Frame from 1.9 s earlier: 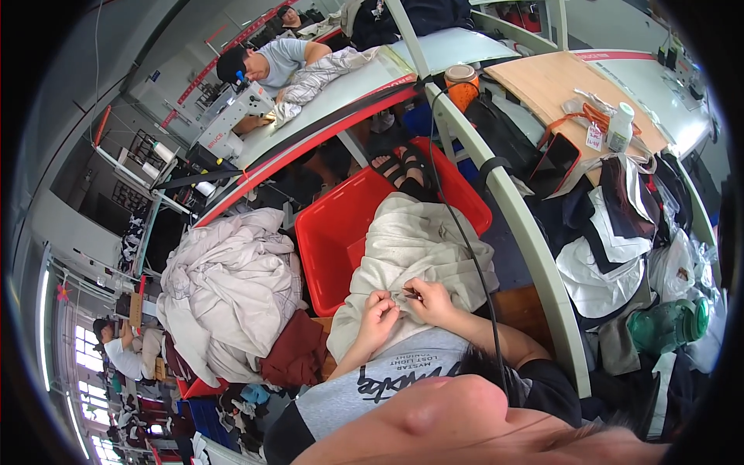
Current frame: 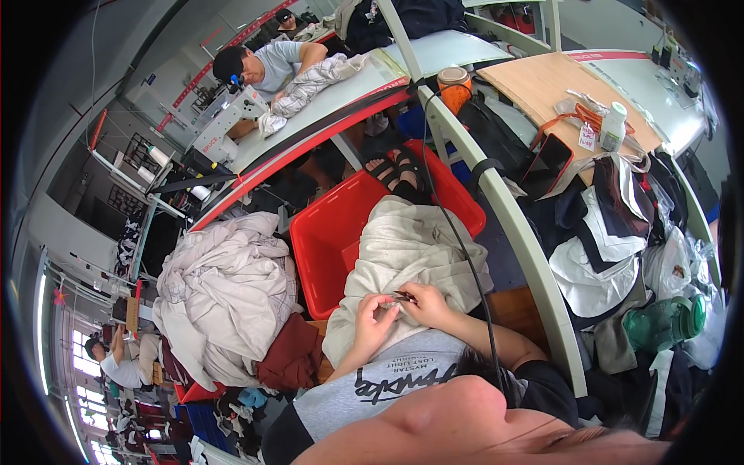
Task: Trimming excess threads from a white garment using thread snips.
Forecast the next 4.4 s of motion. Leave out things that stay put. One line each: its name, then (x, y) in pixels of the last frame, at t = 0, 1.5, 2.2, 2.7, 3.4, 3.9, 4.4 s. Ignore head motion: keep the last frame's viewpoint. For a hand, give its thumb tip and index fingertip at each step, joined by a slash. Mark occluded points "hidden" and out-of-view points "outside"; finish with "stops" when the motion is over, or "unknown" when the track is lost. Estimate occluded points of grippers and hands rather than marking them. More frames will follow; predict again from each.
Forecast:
white garment: (409, 262) (399, 268) (389, 277) (373, 272) (361, 271) (364, 271) (370, 274)
pink-handled thread snips: (407, 299) (435, 276) (443, 285) (440, 282) (414, 307) (416, 290) (392, 323)
left hand: (397, 308)/(391, 301) (397, 297)/(398, 278) (397, 296)/(393, 288) (373, 294)/(377, 294) (381, 303)/(382, 301) (370, 280)/(379, 284) (370, 290)/(376, 290)
right hand: (403, 302)/(401, 295) (416, 290)/(416, 276) (423, 293)/(424, 287) (423, 291)/(419, 292) (396, 324)/(397, 301) (410, 296)/(403, 284) (387, 314)/(380, 321)

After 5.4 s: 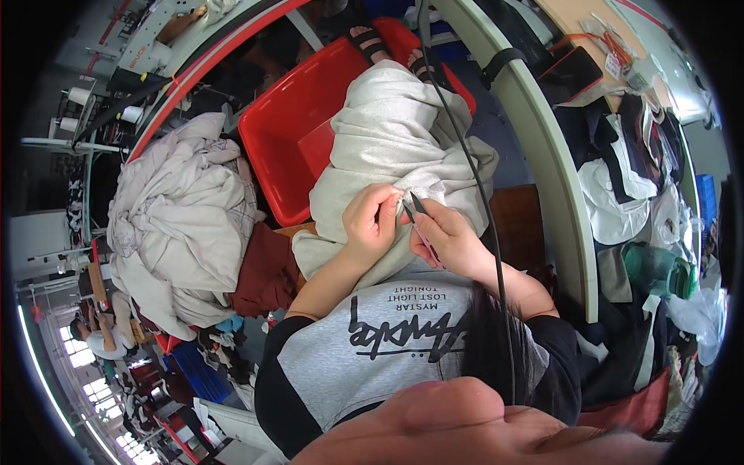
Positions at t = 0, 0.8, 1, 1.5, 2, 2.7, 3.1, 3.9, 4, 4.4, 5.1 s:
white garment: (395, 160) (399, 164) (397, 163) (397, 163) (399, 164) (402, 162) (402, 162) (353, 250) (281, 334) (379, 214) (390, 160)
pink-handled thread snips: (421, 224) (432, 203) (439, 202) (411, 214) (411, 213) (422, 210) (424, 219) (471, 129) outside (442, 105) (446, 180)
left hand: (394, 193)/(396, 192) (369, 180)/(378, 182) (370, 174)/(382, 177) (373, 180)/(383, 181) (372, 180)/(383, 180) (367, 181)/(378, 183) (351, 162)/(363, 166) (256, 224)/(224, 243) (92, 310)/(118, 308) (318, 205)/(295, 202) (408, 185)/(408, 192)
right hand: (419, 214)/(404, 223) (414, 212)/(423, 207) (421, 211)/(427, 211) (409, 222)/(400, 221) (409, 221)/(398, 224) (412, 208)/(418, 196) (413, 224)/(419, 216) (368, 225)/(384, 119) (102, 326)/(88, 92) (399, 148)/(414, 111) (441, 190)/(443, 180)

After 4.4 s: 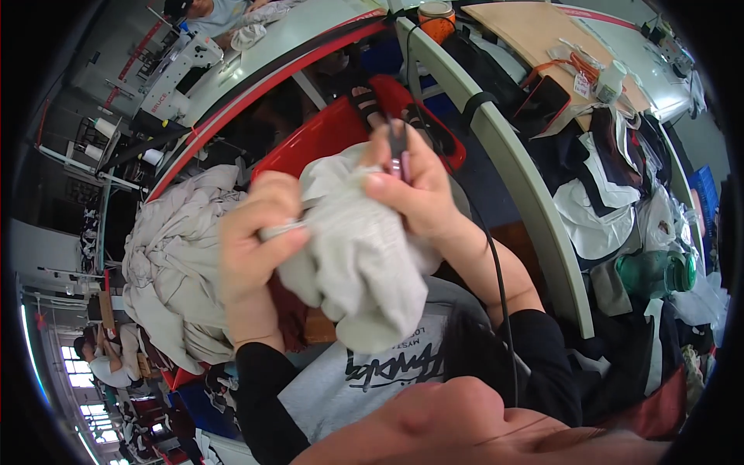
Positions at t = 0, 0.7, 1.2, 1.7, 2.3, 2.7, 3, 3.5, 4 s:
white garment: (355, 244) (380, 208) (385, 210) stops
pink-handled thread snips: (398, 153) (428, 222) (412, 243) (419, 247) (421, 249) (424, 244) (413, 248) (412, 249) (418, 241)
left hand: (307, 237)/(291, 235) (397, 229)/(398, 236) (397, 234)/(397, 237) (395, 237)/(395, 239) (395, 239)/(393, 241) (401, 244)/(399, 245) (376, 235)/(383, 236) (376, 236)/(383, 236) (375, 240)/(380, 242)
right hand: (365, 190)/(378, 161) (424, 231)/(427, 222) (412, 249)/(416, 249) (419, 256)/(425, 267) (418, 257)/(425, 270) (417, 251)/(423, 265) (411, 256)/(419, 267) (410, 258)/(417, 267) (411, 251)/(418, 262)

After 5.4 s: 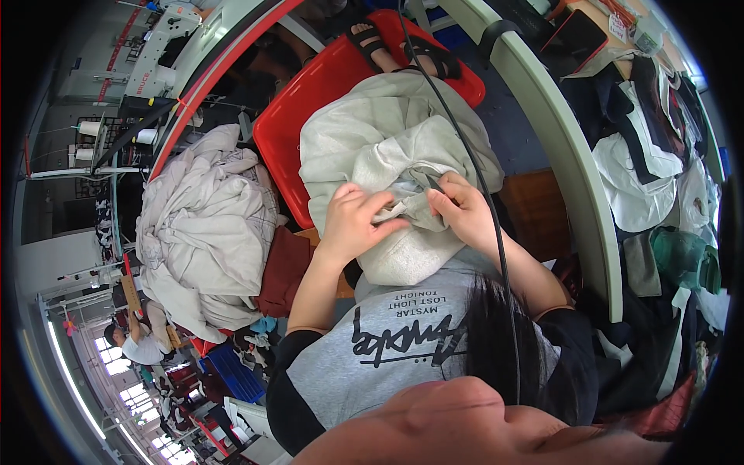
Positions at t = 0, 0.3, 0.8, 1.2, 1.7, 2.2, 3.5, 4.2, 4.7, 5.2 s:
pink-handled thread snips: (438, 188) (401, 210) (415, 214) (420, 208) (428, 184) (421, 207) (426, 202) (424, 198) stops
left hand: (399, 219)/(386, 203) (382, 212)/(386, 200) (347, 192)/(362, 199) (352, 179)/(368, 186) (367, 188)/(381, 195) (353, 185)/(369, 190) (350, 174)/(366, 178) (357, 167)/(374, 174) stops
right hand: (428, 196)/(437, 211) (405, 221)/(415, 216) (412, 220)/(427, 231) (414, 213)/(429, 221) (419, 200)/(433, 214) (416, 214)/(432, 219) (419, 208)/(433, 215) (416, 204)/(430, 211) stops

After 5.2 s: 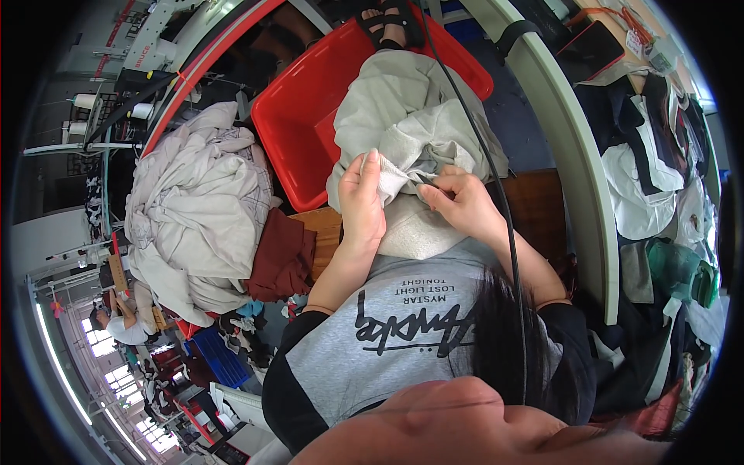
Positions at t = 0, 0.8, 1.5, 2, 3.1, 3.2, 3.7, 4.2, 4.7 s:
white garment: (413, 142) (414, 146) (407, 151) stops
pink-handled thread snips: (432, 185) (450, 195) (477, 174) (453, 179) (479, 169) (509, 153) (445, 213) (454, 213) (449, 196)
left hand: (369, 152)/(384, 160) (353, 183)/(354, 174) (418, 215)/(411, 180) (421, 217)/(417, 175) (426, 233)/(415, 189) (424, 234)/(414, 189) (420, 233)/(415, 182) (421, 232)/(411, 170) (421, 216)/(412, 173)
right hand: (423, 191)/(437, 204) (433, 165)/(436, 198) (455, 179)/(450, 170) (424, 183)/(420, 166) (453, 158)/(463, 155) (471, 144)/(481, 141) (424, 206)/(418, 196) (429, 204)/(422, 183) (476, 146)/(480, 144)

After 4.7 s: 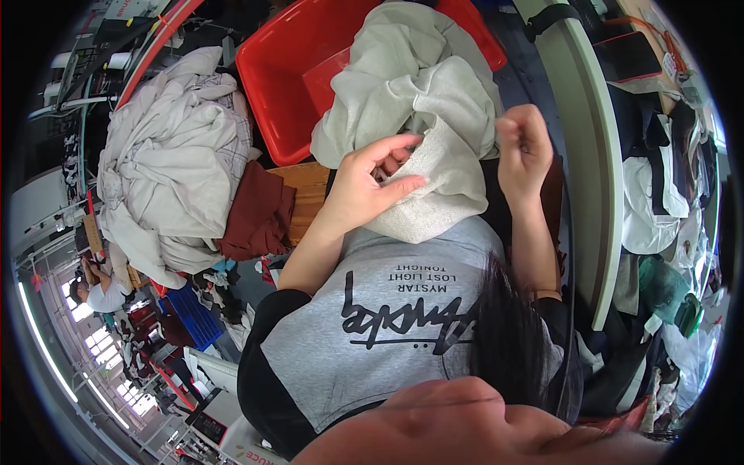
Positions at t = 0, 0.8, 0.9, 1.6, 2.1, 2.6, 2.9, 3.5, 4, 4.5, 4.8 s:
pink-handled thread snips: (456, 172) (448, 142) (447, 143) (452, 178) (472, 204) (446, 203) (507, 159) (466, 153) (494, 143) (478, 166) (468, 176)
left hand: (421, 189)/(416, 138) (415, 171)/(417, 134) (415, 170)/(418, 135) (419, 184)/(419, 145) (446, 126)/(427, 150) (438, 61)/(442, 94) (426, 102)/(435, 114) (421, 165)/(434, 146) (418, 176)/(404, 173) (420, 166)/(425, 153) (420, 162)/(431, 151)
right hand: (494, 120)/(498, 120) (452, 152)/(455, 128) (452, 152)/(454, 128) (425, 165)/(441, 149) (449, 172)/(455, 172) (420, 200)/(423, 196) (474, 145)/(472, 146) (471, 150)/(438, 128) (472, 138)/(475, 130) (450, 152)/(464, 146) (454, 153)/(449, 149)

